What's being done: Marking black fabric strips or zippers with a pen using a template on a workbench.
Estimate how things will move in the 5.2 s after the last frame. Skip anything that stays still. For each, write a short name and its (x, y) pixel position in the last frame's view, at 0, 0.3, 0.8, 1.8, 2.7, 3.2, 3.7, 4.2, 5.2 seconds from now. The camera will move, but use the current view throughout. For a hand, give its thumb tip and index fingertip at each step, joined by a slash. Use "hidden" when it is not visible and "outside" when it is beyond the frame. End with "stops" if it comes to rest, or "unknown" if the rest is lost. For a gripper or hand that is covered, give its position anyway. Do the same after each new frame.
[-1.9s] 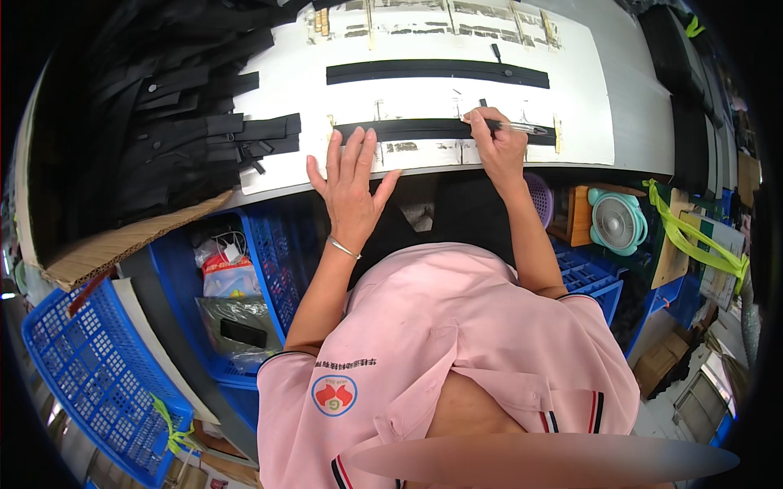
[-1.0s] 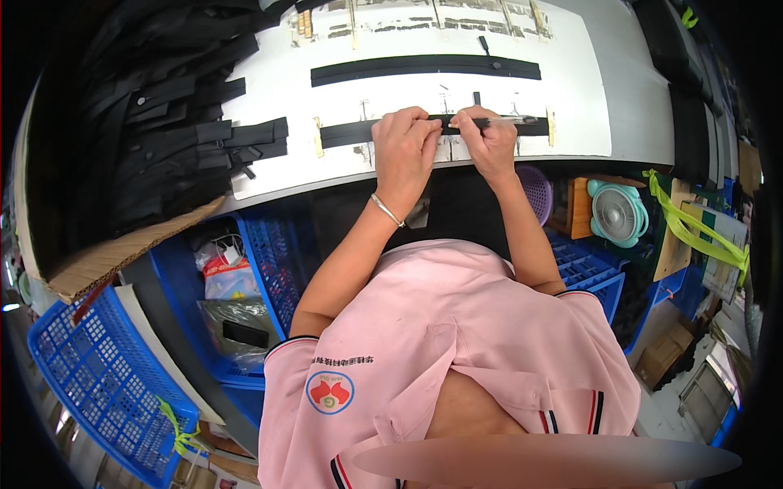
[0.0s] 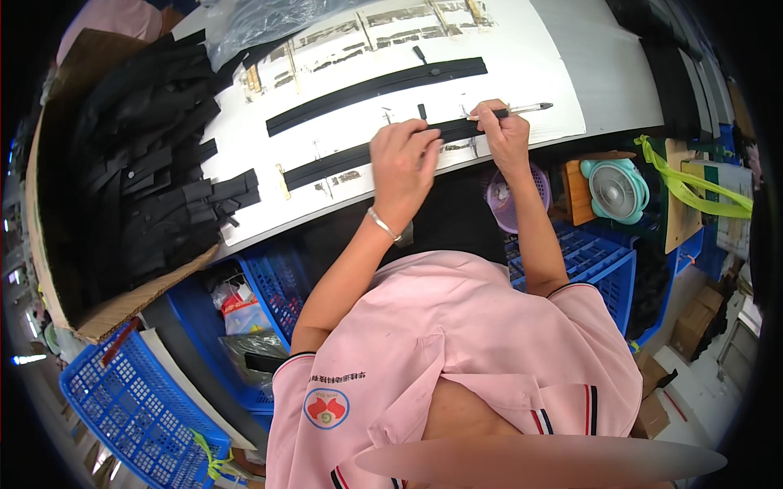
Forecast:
pen with black grip: (509, 111) (499, 115) (494, 116) (526, 115) (460, 189) (514, 178) (507, 171) (370, 143) (385, 142)
black zipper strip: hidden hidden hidden (228, 192) (332, 172) (390, 147) (384, 148) (395, 146) (395, 146)
left hand: (432, 143)/(432, 135) (455, 138)/(455, 131) (453, 136)/(452, 130) (273, 190)/(274, 156) (420, 133)/(423, 109) (351, 188)/(328, 162) (341, 195)/(313, 168) stops
right hand: (479, 107)/(473, 113) (471, 111)/(469, 117) (470, 119)/(471, 125) (495, 105)/(486, 112) (446, 155)/(438, 132) (499, 144)/(504, 122) (488, 132)/(484, 108) (337, 155)/(338, 153) (352, 159)/(352, 165)

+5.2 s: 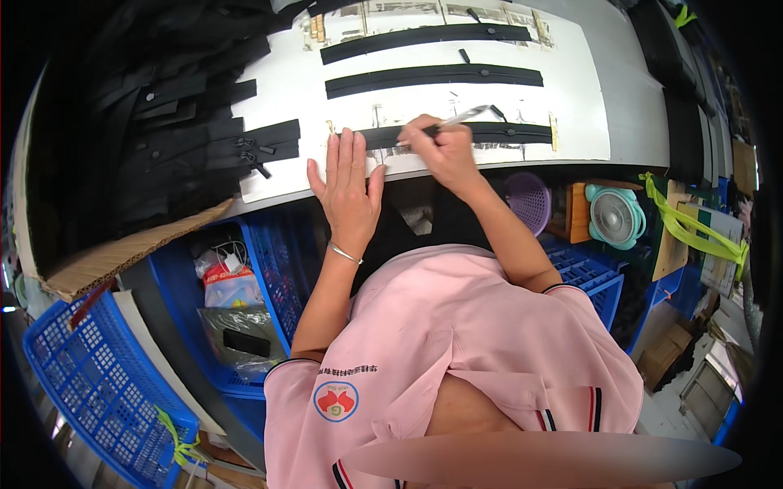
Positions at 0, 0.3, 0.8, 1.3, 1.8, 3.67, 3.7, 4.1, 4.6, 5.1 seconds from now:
pen with black grip: (444, 125) (499, 122) (491, 123) (487, 124) (565, 142) (560, 139) (561, 140) (567, 141) (563, 137) (559, 141)
black zipper strip: (443, 133) (443, 133) (443, 133) (443, 133) (443, 133) (442, 132) (444, 133) (438, 60) stops
black zipper strip: hidden hidden hidden hidden hidden hidden hidden (236, 140) (236, 140) (264, 119)
left hand: (379, 169)/(359, 136) (376, 170)/(356, 137) (430, 155)/(428, 129) (443, 139)/(443, 132) (437, 139)/(436, 135) (496, 155)/(501, 134) (494, 161)/(499, 138) (488, 95)/(484, 70) (274, 139)/(271, 123) (321, 94)/(321, 87)
right hand: (408, 134)/(404, 141) (469, 117)/(465, 122) (461, 116)/(461, 122) (461, 124)/(460, 131) (539, 128)/(527, 131) (532, 129)/(524, 136) (538, 129)/(528, 138) (543, 125)/(530, 130) (540, 122)/(529, 125) (533, 118)/(526, 116)

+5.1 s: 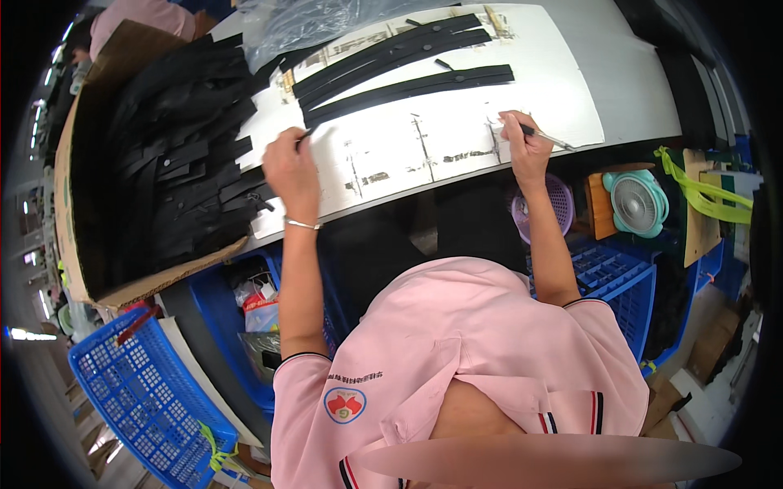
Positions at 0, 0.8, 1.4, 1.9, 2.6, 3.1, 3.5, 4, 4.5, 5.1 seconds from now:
pen with black grip: (540, 134) (519, 181) (521, 180) (443, 161) (396, 149) (394, 152) (468, 129) (462, 134) (464, 136) (514, 126)
black zipper strip: (251, 174) (419, 153) stops
left hand: (304, 139)/(301, 134) (364, 173)/(377, 159) (379, 197)/(358, 171) (384, 193)/(363, 169) unknown
right hand: (507, 117)/(501, 117) (512, 149)/(516, 127) (520, 147)/(524, 127) (395, 138)/(390, 127) (367, 158)/(368, 155) (367, 167)/(370, 167) (438, 129)/(433, 134) (432, 136)/(434, 137) (433, 138)/(435, 145) (482, 129)/(473, 138)

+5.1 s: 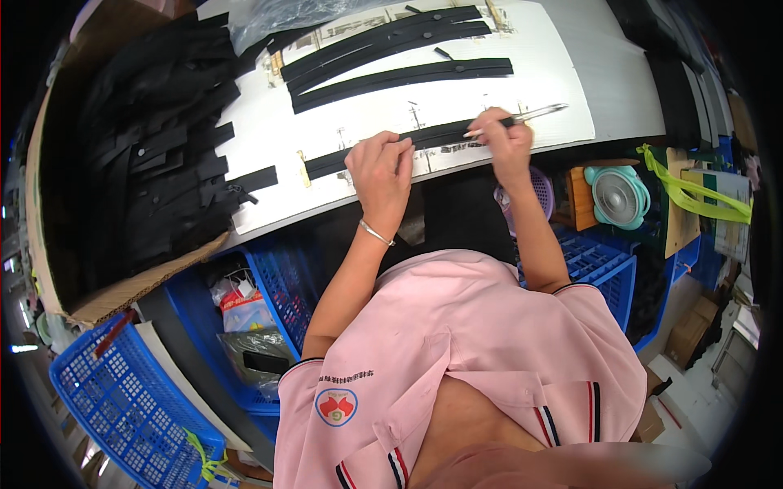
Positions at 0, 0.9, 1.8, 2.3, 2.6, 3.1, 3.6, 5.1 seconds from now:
pen with black grip: (515, 120) (519, 118) (537, 129) (535, 126) (530, 120) (526, 114) (477, 184) (515, 173)
black zipper strip: (414, 139) (414, 139) (418, 142) (404, 92) stops
black zipper strip: (235, 187) (235, 187) (235, 187) (235, 187) (223, 190) (245, 179) (380, 162) (418, 137)
left hand: (408, 151)/(406, 146) (479, 136)/(480, 128) (470, 146)/(467, 125) (370, 123)/(371, 99) (249, 183)/(248, 167) (342, 119)/(342, 112) (450, 155)/(461, 137) (359, 192)/(333, 164)
right hand: (482, 121)/(473, 129) (492, 111)/(489, 115) (506, 120)/(499, 129) (506, 110)/(497, 107) (502, 105)/(495, 102) (501, 99)/(493, 96) (464, 148)/(469, 131) (519, 144)/(516, 122)

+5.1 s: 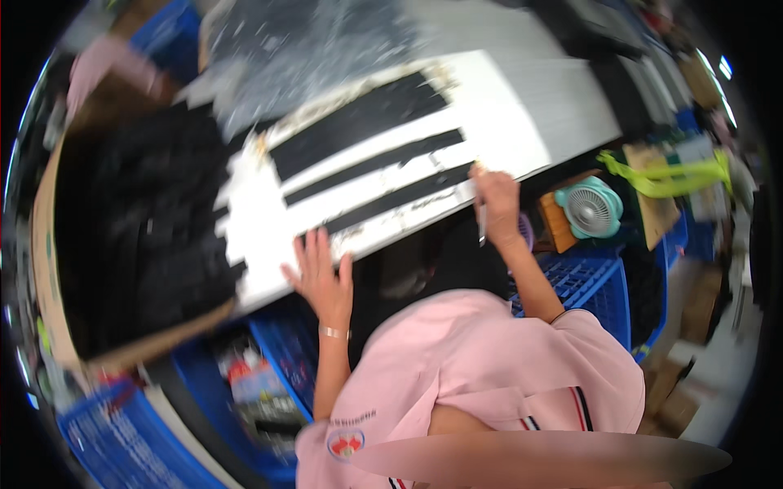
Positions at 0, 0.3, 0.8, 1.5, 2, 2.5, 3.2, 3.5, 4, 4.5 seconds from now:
pen with black grip: (482, 215) (473, 207) (419, 202) (370, 196) (365, 199) (379, 197) (434, 176) (431, 178) (428, 182) (444, 195)
left hand: (347, 256)/(321, 233) (347, 252)/(322, 230) (353, 248)/(326, 224) (358, 247)/(328, 224) (357, 248)/(328, 225) (356, 249)/(327, 226) (354, 251)/(325, 227) (382, 235)/(363, 209) (389, 209)/(386, 205) (387, 210)/(384, 206)
right hand: (482, 188)/(475, 170) (478, 189)/(474, 172) (382, 186)/(373, 177) (340, 209)/(344, 208) (340, 215)/(346, 218) (350, 212)/(350, 213) (399, 184)/(404, 184) (397, 186)/(403, 186) (398, 190)/(405, 193) (409, 194)/(408, 187)

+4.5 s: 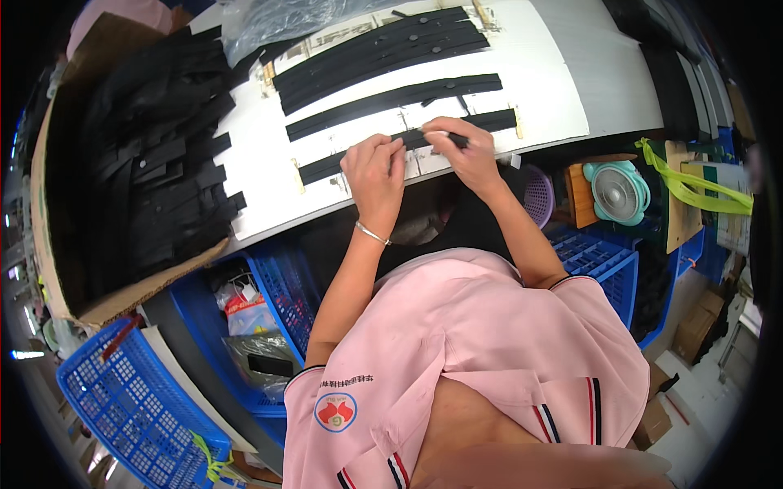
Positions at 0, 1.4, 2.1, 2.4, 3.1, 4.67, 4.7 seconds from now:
pen with black grip: (467, 143) (517, 143) (505, 120) (511, 120) (537, 122) (458, 187) (458, 188)
black zipper strip: (407, 139) (407, 139) (407, 139) (407, 139) (405, 130) (398, 94) (398, 94)
left hand: (401, 151)/(398, 146) (467, 132)/(468, 125) (467, 134)/(470, 125) unknown
right hand: (427, 136)/(427, 128) (490, 120)/(492, 108) (477, 115)/(478, 115) (481, 120)/(480, 123) (506, 116)/(501, 122) (445, 150)/(438, 129) (442, 155)/(435, 134)

